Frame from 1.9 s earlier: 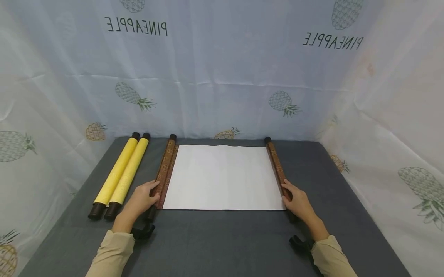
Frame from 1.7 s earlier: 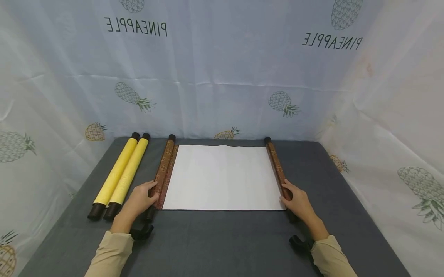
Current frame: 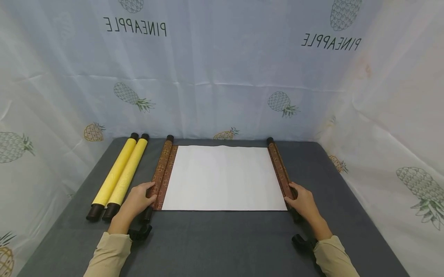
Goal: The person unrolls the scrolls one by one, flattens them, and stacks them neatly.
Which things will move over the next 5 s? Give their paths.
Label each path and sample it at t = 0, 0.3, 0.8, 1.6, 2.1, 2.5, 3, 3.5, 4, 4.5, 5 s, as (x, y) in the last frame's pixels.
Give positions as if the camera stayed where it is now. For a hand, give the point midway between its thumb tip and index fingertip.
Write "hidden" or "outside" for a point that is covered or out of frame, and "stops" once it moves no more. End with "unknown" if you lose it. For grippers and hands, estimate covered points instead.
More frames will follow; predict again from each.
right hand: (290, 193) (292, 192) (293, 192) (292, 193) (295, 193) (296, 192) (296, 189) (296, 188) (296, 190) (298, 190) (299, 186)

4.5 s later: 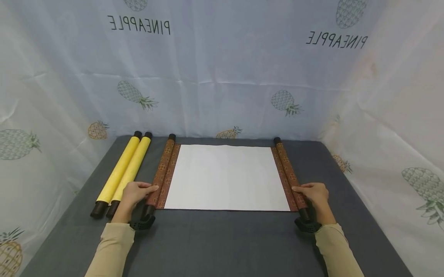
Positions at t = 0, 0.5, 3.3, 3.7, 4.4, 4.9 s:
yellow scroll: (126, 171) (126, 171) (128, 170) (129, 170) (131, 164) (144, 161)
left hand: (151, 190) (138, 189) (104, 194) (105, 196) (115, 195) (129, 194)
right hand: (301, 190) (302, 186) (117, 204) (117, 205) (125, 202) (141, 199)

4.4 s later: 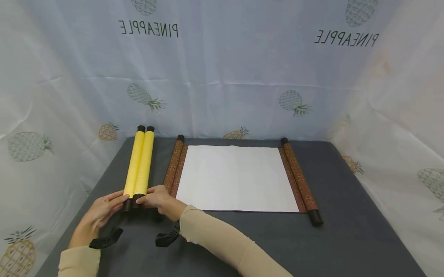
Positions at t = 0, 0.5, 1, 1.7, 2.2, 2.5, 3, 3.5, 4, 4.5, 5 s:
yellow scroll: (140, 165) (153, 162) (165, 167) (192, 168) (209, 170) (215, 171) (228, 172) (232, 174) stops
left hand: (125, 195) (139, 194) (156, 199) (181, 201) (201, 201) (209, 201) (221, 200) (227, 200) (228, 202) (226, 198) (228, 194)
right hand: (135, 201) (151, 199) (166, 206) (192, 210) (210, 210) (218, 210) (231, 209) (237, 208) (239, 208) (242, 201) (244, 187)

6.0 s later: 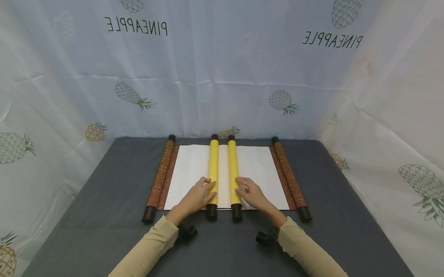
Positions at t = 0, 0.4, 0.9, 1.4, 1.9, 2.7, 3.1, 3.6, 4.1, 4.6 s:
left hand: (216, 188) (213, 190) (212, 189) (210, 187) (207, 188) (203, 189) (200, 188) (197, 188) (191, 187) (189, 186)
right hand: (235, 186) (236, 189) (238, 188) (237, 191) (238, 192) (242, 191) (243, 192) (245, 193) (246, 191) (251, 192)

